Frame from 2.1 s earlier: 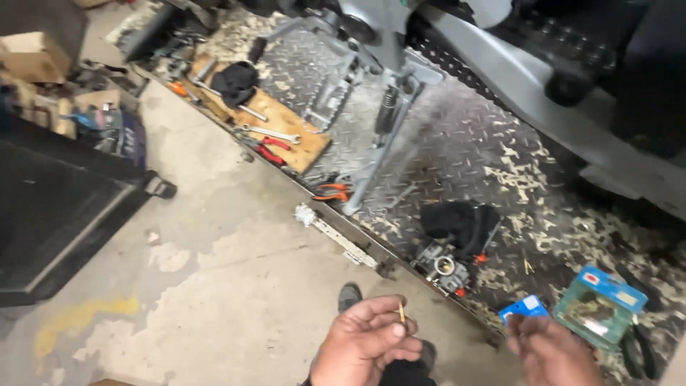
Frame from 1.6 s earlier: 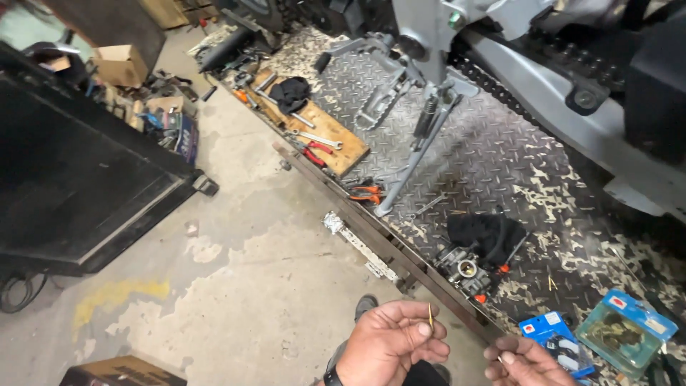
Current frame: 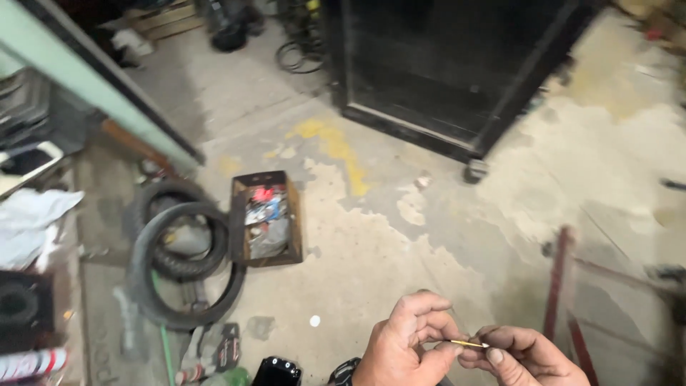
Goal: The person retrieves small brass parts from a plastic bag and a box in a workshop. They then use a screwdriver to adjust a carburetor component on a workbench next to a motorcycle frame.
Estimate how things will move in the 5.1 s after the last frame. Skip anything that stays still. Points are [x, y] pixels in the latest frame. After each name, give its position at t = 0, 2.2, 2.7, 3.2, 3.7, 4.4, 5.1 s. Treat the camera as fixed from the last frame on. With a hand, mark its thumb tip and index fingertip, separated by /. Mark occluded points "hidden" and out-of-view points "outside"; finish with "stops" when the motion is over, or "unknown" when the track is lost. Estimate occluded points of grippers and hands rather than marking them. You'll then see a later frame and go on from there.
clear plastic bag of brass parts: hidden hidden [255, 187] [162, 101] [117, 152] [131, 151] [138, 148]
left hand: [453, 345]/[445, 303] [289, 208]/[292, 207] [259, 185]/[253, 186] [172, 94]/[147, 96] [148, 148]/[124, 171] [154, 147]/[130, 169] [150, 138]/[137, 163]
right hand: [492, 357]/[488, 343] [323, 224]/[318, 222] [272, 173]/[261, 171] [157, 89]/[163, 95] [89, 131]/[101, 139] [92, 107]/[76, 125] [137, 128]/[127, 134]

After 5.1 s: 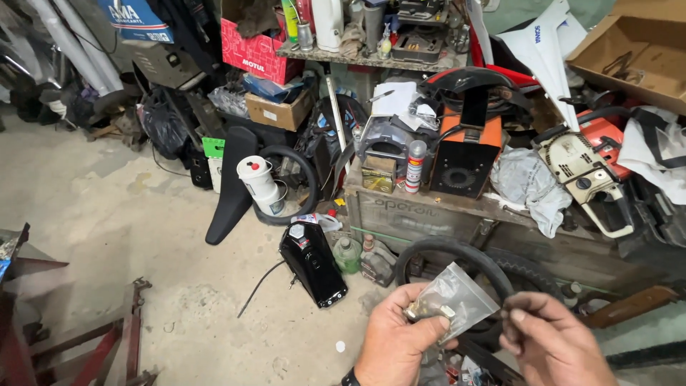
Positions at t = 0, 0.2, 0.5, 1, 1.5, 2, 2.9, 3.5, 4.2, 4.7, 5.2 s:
clear plastic bag of brass parts: [450, 303] [447, 307] [435, 305] [434, 312] [431, 318] [405, 338] [170, 319] [95, 267] [5, 251] outside outside
left hand: [452, 320]/[438, 295] [452, 324]/[441, 298] [439, 321]/[430, 293] [437, 334]/[416, 290] [439, 338]/[416, 294] [405, 359]/[387, 316] [133, 333]/[136, 299] [54, 269]/[48, 257] outside outside outside
right hand: [514, 316]/[508, 304] [493, 309]/[479, 287] [466, 311]/[466, 292] [485, 305]/[465, 301] [473, 325]/[462, 324] [446, 331]/[436, 337] [213, 299]/[214, 305] [137, 253]/[137, 257] [35, 243]/[25, 244] outside outside

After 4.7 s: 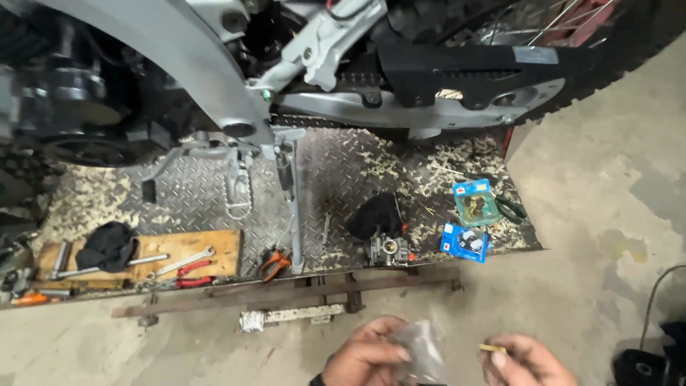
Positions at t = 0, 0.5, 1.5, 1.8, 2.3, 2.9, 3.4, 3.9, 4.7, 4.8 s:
brass needle jet: [492, 348] [461, 264] [412, 289] [410, 279] [408, 261] [427, 242] [426, 243] [434, 240] [435, 235] [435, 234]
clear plastic bag of brass parts: [419, 353] [459, 296] [425, 312] [420, 308] [421, 296] [439, 281] [443, 278] [450, 275] [452, 267] [452, 266]
second brass needle jet: [432, 228] [432, 228] [428, 211] [429, 211] [434, 205] [425, 247] [421, 245] [426, 243] stops
left hand: [402, 356]/[406, 332] [463, 272]/[455, 259] [419, 296]/[415, 288] [412, 285]/[410, 280] [414, 269]/[403, 261] [433, 251]/[419, 242] [435, 251]/[420, 246] [442, 247]/[427, 242] [445, 243]/[431, 239] [445, 242]/[431, 238]
right hand: [494, 356]/[491, 344] [471, 273]/[459, 261] [431, 219]/[434, 218] [435, 214]/[436, 214] [433, 211]/[441, 211] [437, 249]/[428, 249] [433, 248]/[428, 249] [438, 245]/[428, 247] [437, 241]/[431, 241] [436, 240]/[431, 240]

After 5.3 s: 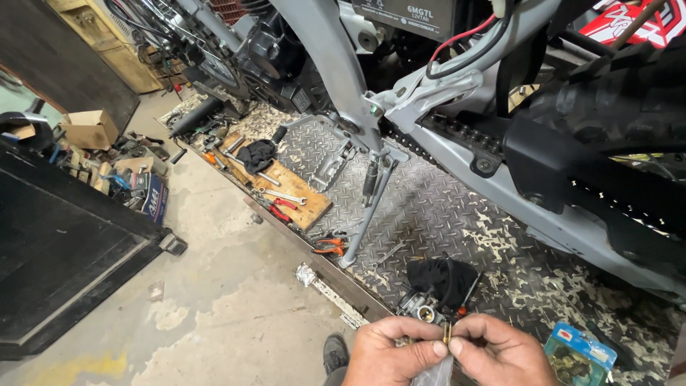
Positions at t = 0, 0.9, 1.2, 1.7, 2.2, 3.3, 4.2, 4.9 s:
brass needle jet: [445, 333] [447, 335] [450, 335] [448, 336] [446, 339] [449, 332] [402, 362] [396, 359]
clear plastic bag of brass parts: [434, 374] [435, 379] [436, 380] [433, 382] [434, 382] [438, 379] outside outside
second brass needle jet: [450, 333] [451, 333] [452, 334] [451, 335] [449, 338] [452, 332] [513, 324] [514, 326]
left hand: [446, 348]/[442, 334] [447, 349]/[444, 333] [448, 350]/[447, 333] [445, 350]/[445, 333] [445, 350]/[443, 333] [449, 344]/[447, 331] [401, 366]/[405, 356] [396, 362]/[399, 356]
right hand: [454, 342]/[451, 340] [455, 341]/[453, 340] [458, 342]/[454, 336] [457, 341]/[452, 334] [456, 344]/[452, 339] [456, 345]/[452, 337] [515, 332]/[519, 332] [546, 335]/[542, 319]

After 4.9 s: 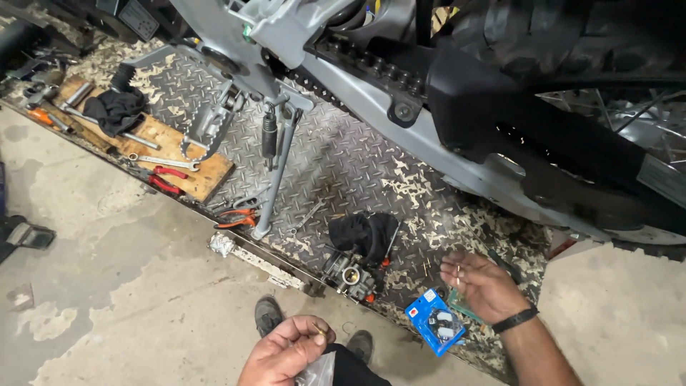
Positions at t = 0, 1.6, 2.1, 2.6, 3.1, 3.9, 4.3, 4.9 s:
brass needle jet: [320, 333] hidden hidden hidden hidden [390, 340] [379, 342] [384, 341]
clear plastic bag of brass parts: [316, 371] [384, 358] [429, 279] [426, 273] stops
metal carburetor with black hose: [349, 277] [349, 277] [349, 277] [349, 277] [357, 280] [370, 315] [361, 335] [369, 349]
left hand: [320, 338]/[324, 329] [400, 340]/[388, 307] [424, 287]/[416, 270] [403, 292]/[411, 255] [343, 309]/[368, 264] [380, 340]/[357, 284] [374, 376]/[350, 300] [387, 385]/[361, 308]
right hand: [457, 271]/[453, 258] [409, 334]/[406, 327] unknown

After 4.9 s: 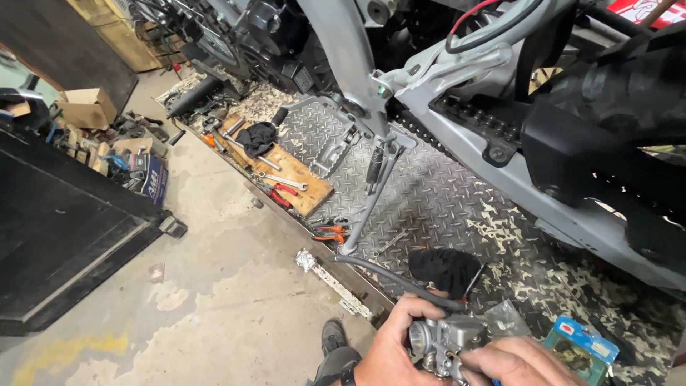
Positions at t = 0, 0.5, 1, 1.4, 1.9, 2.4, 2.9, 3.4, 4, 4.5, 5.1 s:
brass needle jet: [456, 359] [471, 358] [485, 357] [495, 359] [491, 357] [478, 364] [464, 372] [455, 371] hidden hidden hidden
metal carburetor with black hose: [444, 343] [453, 348] [457, 344] [468, 346] [465, 348] [461, 353] [429, 368] [417, 367] [350, 355] [361, 343] [347, 334]
thin dark-handled screwdriver: [592, 308] [592, 308] [592, 308] [592, 308] [592, 308] [592, 308] [592, 308] [592, 308] hidden hidden [631, 344]
left hand: [456, 382]/[439, 315] outside/[450, 324] [465, 374]/[455, 316] [448, 374]/[462, 314] [443, 367]/[462, 317] [448, 371]/[458, 322] [430, 378]/[444, 333] [429, 359]/[434, 340] [344, 331]/[343, 334] [370, 366]/[365, 316] [359, 360]/[348, 313]
right hand: [466, 379]/[455, 349] [472, 373]/[464, 356] [486, 374]/[483, 343] [499, 370]/[495, 358] [494, 362]/[497, 348] [511, 353]/[497, 381] [472, 379]/[472, 370] [465, 382]/outside [588, 326]/[590, 329] [600, 328]/[616, 319] [630, 358]/[634, 337]

